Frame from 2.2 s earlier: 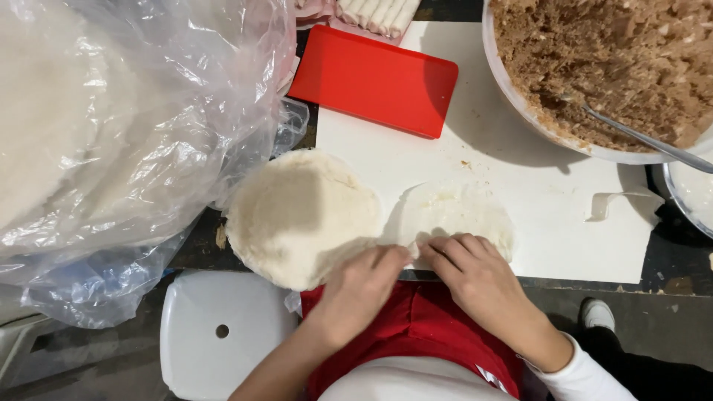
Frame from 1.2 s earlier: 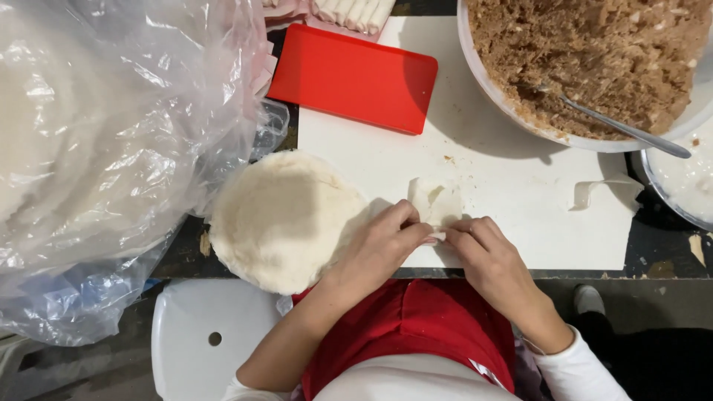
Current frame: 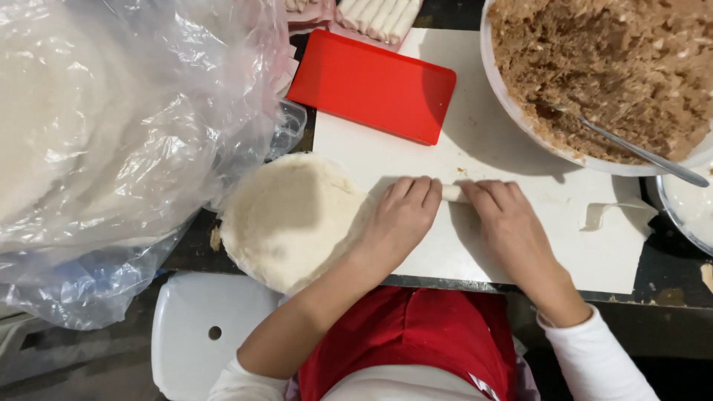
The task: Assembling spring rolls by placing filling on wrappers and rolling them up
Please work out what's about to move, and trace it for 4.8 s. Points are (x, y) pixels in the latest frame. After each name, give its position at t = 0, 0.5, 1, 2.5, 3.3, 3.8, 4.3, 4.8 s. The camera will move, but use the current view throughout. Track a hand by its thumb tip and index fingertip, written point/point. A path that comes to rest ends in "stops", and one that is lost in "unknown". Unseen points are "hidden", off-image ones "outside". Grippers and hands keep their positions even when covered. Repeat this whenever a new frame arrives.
white spring roll: (451, 193) (414, 168) (331, 115) (342, 105) stops
small stack of round wrappers: (296, 222) (296, 222) (296, 222) (296, 222) (304, 227) (316, 234) (364, 229) (406, 183)
red plastic tray: (372, 87) (376, 90) (392, 92) (395, 87) stops
metal fork: (632, 148) (632, 148) (632, 148) (694, 39) (694, 92) outside (649, 89) (660, 95)
large bowl of meat filling: (604, 67) (604, 67) (604, 67) (615, 54) (612, 60) stops
left hand: (429, 197)/(436, 188) (318, 116)/(304, 85) (330, 131)/(318, 101) (486, 143)/(498, 89) (313, 188)/(287, 166) (332, 182)/(312, 173) (414, 192)/(394, 180) (369, 135)/(388, 134)
right hand: (481, 204)/(464, 187) (442, 174)/(433, 158) (379, 142)/(348, 116) outside/(683, 19) outside/(710, 89) outside (710, 116)/(681, 89) unknown

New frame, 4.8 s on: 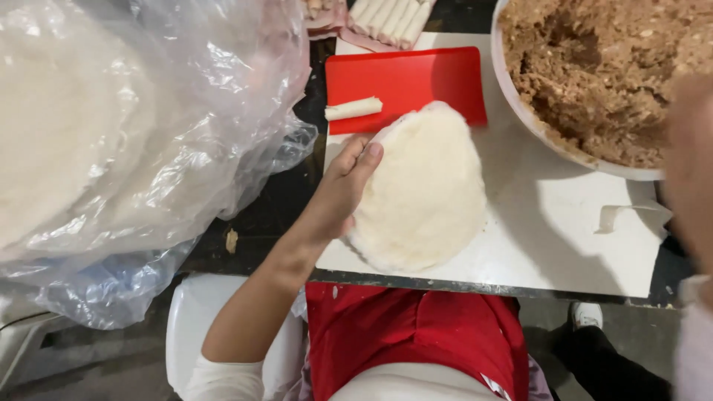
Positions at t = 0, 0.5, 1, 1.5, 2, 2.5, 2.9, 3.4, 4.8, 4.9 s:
thin spring roll wrapper: hidden hidden (421, 199) (426, 236) (444, 238) (451, 230) (484, 211) (442, 222) (432, 237) (431, 240)
small stack of round wrappers: (418, 189) (419, 196) (411, 207) (410, 231) (436, 219) (419, 224) (438, 197) (368, 217) (248, 195) (248, 195)
metal fork: (666, 102) (683, 111) stops
left hand: (380, 143)/(397, 141) (406, 250)/(380, 171) (402, 251)/(368, 180) (390, 231)/(394, 209) (403, 234)/(408, 217) (397, 231)/(400, 214) (403, 250)/(392, 226) (322, 220)/(323, 212) (426, 272)/(437, 277) (425, 275)/(435, 281)

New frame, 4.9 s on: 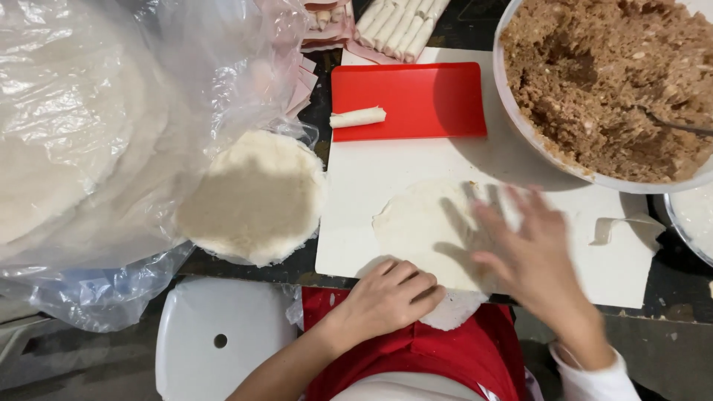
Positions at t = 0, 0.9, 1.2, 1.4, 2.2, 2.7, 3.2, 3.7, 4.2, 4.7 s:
thin spring roll wrapper: (435, 247) (435, 247) (435, 247) (435, 247) (435, 247) (435, 247) (435, 247) (435, 252) (433, 246) (436, 221)
metal fork: (684, 127) (694, 128) (661, 141) (641, 148) (491, 264) (496, 276) (489, 264) (488, 253) (564, 218) (658, 174)
left hand: (427, 282)/(437, 288) (420, 271)/(435, 278) (421, 274)/(433, 281) (424, 276)/(431, 281) (428, 260)/(453, 263) (419, 265)/(418, 252) (411, 248)/(433, 242) (430, 290)/(430, 294) (424, 279)/(438, 282) (441, 246)/(439, 233)
right hand: (479, 254)/(488, 195) (708, 113)/(667, 188) unknown

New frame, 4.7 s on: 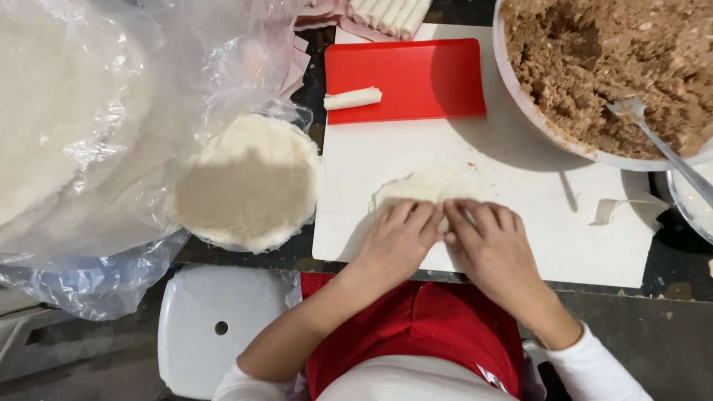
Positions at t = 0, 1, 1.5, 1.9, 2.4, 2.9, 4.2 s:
white spring roll: (353, 98) (353, 98) (353, 98) (353, 98) (353, 98) (353, 98) (354, 115)
thin spring roll wrapper: (432, 204) (441, 205) (434, 205) (431, 198) (429, 199) (436, 190) (379, 84)
left hand: (438, 230)/(436, 216) (415, 243)/(421, 247) (425, 241)/(423, 221) (430, 222)/(428, 220) (413, 222)/(405, 215) (416, 197)/(417, 196) (343, 135)/(341, 120)
right hand: (448, 239)/(449, 214) (490, 250)/(478, 226) (452, 238)/(444, 228) (446, 229)/(444, 221) (450, 228)/(450, 211) (459, 206)/(449, 194) (409, 99)/(401, 83)

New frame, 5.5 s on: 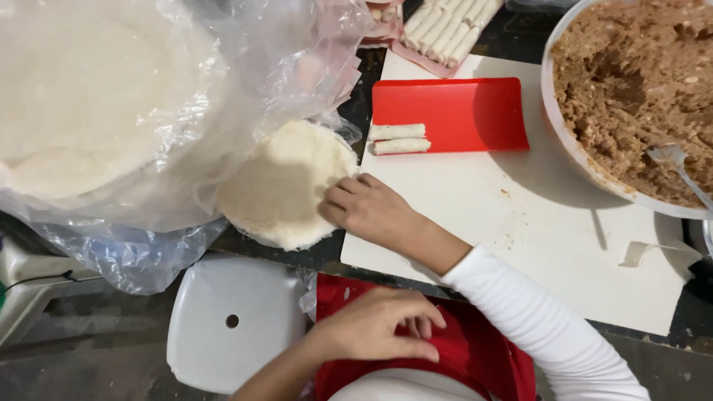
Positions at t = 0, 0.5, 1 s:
small stack of round wrappers: (287, 185) (351, 266) (486, 286)
left hand: (433, 354)/(438, 325) (332, 263)/(340, 258) (421, 328)/(426, 229)
right hand: (340, 207)/(327, 206) (447, 266)/(424, 258) (585, 245)/(579, 245)

